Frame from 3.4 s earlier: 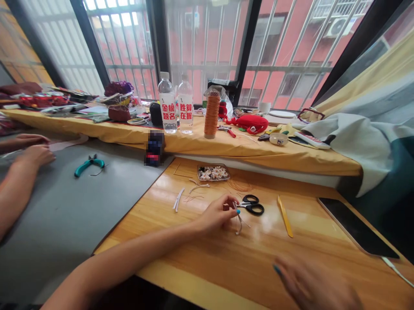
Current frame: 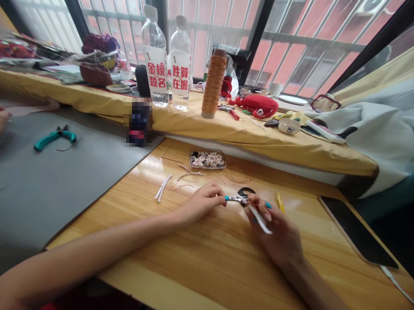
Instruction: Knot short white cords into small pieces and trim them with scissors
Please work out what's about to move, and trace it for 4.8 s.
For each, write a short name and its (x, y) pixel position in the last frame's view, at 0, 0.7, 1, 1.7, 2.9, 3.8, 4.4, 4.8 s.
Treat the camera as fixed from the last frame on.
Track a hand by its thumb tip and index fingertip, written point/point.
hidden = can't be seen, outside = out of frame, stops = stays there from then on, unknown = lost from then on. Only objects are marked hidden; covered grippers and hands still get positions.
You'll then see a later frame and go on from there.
white cord piece tied with orange thread: (252, 209) (245, 217) (238, 221) (249, 222) (226, 179) (220, 178) (219, 185) (221, 189)
black-handled scissors: (245, 195) (245, 195) (245, 195) (245, 195) (237, 215) (228, 222) (245, 216) (246, 217)
left hand: (229, 199)/(226, 208) (229, 199)/(226, 205) (230, 197)/(225, 205) (225, 188)/(228, 197) (216, 183)/(220, 188) (209, 175)/(209, 186) (211, 180)/(210, 191) (211, 183)/(213, 193)
right hand: (264, 204)/(266, 217) (248, 201)/(249, 212) (244, 206)/(246, 219) (259, 207)/(263, 225) (248, 226)/(254, 216) (234, 238)/(234, 231) (238, 220)/(245, 233) (244, 219)/(246, 235)

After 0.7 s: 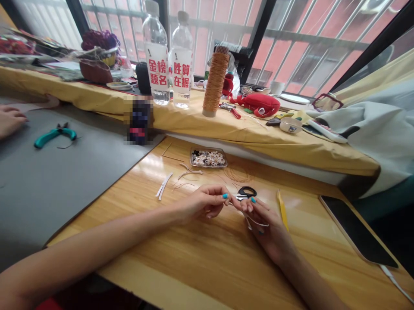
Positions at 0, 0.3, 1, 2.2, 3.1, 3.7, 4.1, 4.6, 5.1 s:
white cord piece tied with orange thread: (246, 216) (239, 220) (250, 221) (227, 178) (221, 177) (221, 184) (223, 188) (224, 191) (225, 187)
black-handled scissors: (245, 195) (245, 195) (245, 195) (238, 214) (229, 221) (246, 215) (247, 216) stops
left hand: (231, 198)/(228, 204) (231, 196)/(226, 204) (226, 187)/(229, 196) (217, 181)/(221, 187) (210, 173)/(210, 184) (212, 179)/(211, 190) (212, 182)/(214, 191) (213, 186)/(216, 194) (214, 181)/(214, 192)
right hand: (249, 200)/(250, 211) (245, 205)/(248, 218) (260, 206)/(264, 224) (249, 224)/(255, 215) (235, 236)/(235, 230) (240, 219)/(246, 232) (245, 218)/(247, 234) (240, 217)/(248, 234) (244, 222)/(252, 235)

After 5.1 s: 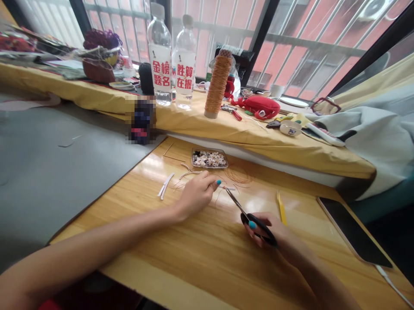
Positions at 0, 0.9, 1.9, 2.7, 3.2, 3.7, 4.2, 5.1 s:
white cord piece tied with orange thread: (226, 188) (229, 193) (224, 197) stops
black-handled scissors: (248, 219) (249, 218) (261, 205) (260, 206) stops
small clear box of beads: (210, 159) (210, 159) (210, 159) (210, 159) (221, 160) (221, 162) (221, 160) (221, 158)
left hand: (216, 182)/(216, 192) (221, 185)/(221, 196) (201, 163)/(202, 159) (203, 164)/(203, 161) (220, 156)/(224, 152) (214, 161)/(222, 158) (216, 153)/(221, 151) (207, 171)/(211, 145)
right hand: (245, 222)/(253, 235) (247, 221)/(251, 235) (263, 211)/(253, 220) stops

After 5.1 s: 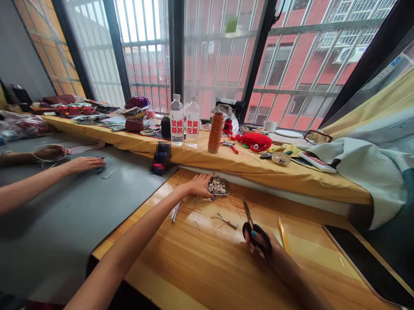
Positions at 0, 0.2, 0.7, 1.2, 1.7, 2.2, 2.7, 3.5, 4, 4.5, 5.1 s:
white cord piece tied with orange thread: (226, 222) (226, 222) (226, 222) (226, 222) (226, 222) (234, 220) (223, 209) (223, 203) (224, 204) stops
black-handled scissors: (252, 230) (252, 230) (251, 229) (251, 230) (253, 229) (253, 229) (251, 230) (239, 239) stops
small clear box of beads: (217, 186) (218, 187) (200, 175) (194, 177) (196, 182) (196, 182) (196, 182) hidden hidden hidden hidden
left hand: (212, 198)/(214, 175) (212, 198)/(215, 176) (195, 186)/(196, 164) (189, 187)/(190, 172) (198, 189)/(203, 180) (230, 220)/(230, 221) (228, 208)/(225, 206) (227, 205)/(225, 201) (228, 209)/(229, 203) stops
right hand: (251, 230)/(246, 241) (250, 231)/(246, 241) (249, 232)/(246, 243) (249, 232)/(247, 242) (251, 229)/(247, 236) (259, 235)/(257, 229) (242, 231)/(247, 242) (235, 237)/(234, 253) stops

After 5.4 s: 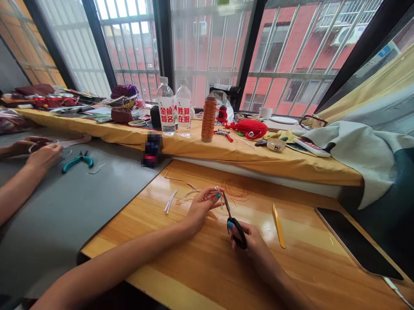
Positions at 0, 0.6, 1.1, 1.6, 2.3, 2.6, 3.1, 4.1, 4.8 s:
white cord piece tied with orange thread: (219, 195) (222, 196) (233, 206) (244, 210) (238, 207) (237, 208) (237, 209) (218, 190) (216, 196)
black-handled scissors: (232, 223) (228, 226) (233, 234) stops
yellow tweezers: (278, 226) (278, 226) (278, 226) (278, 226) (278, 226) (278, 226) (278, 226) (273, 213) hidden
left hand: (220, 195)/(221, 191) (224, 200)/(221, 197) (234, 219)/(232, 218) (239, 225)/(243, 222) (233, 208)/(240, 217) (232, 218)/(231, 227) (234, 219)/(235, 223) (224, 198)/(219, 202) (223, 201)/(220, 208)
right hand: (227, 222)/(231, 237) (233, 227)/(228, 219) (238, 220)/(231, 222) (255, 213)/(246, 206) (248, 216)/(250, 225) (244, 218)/(241, 220) (243, 220)/(241, 223) (276, 217)/(279, 225) (244, 223)/(232, 212)

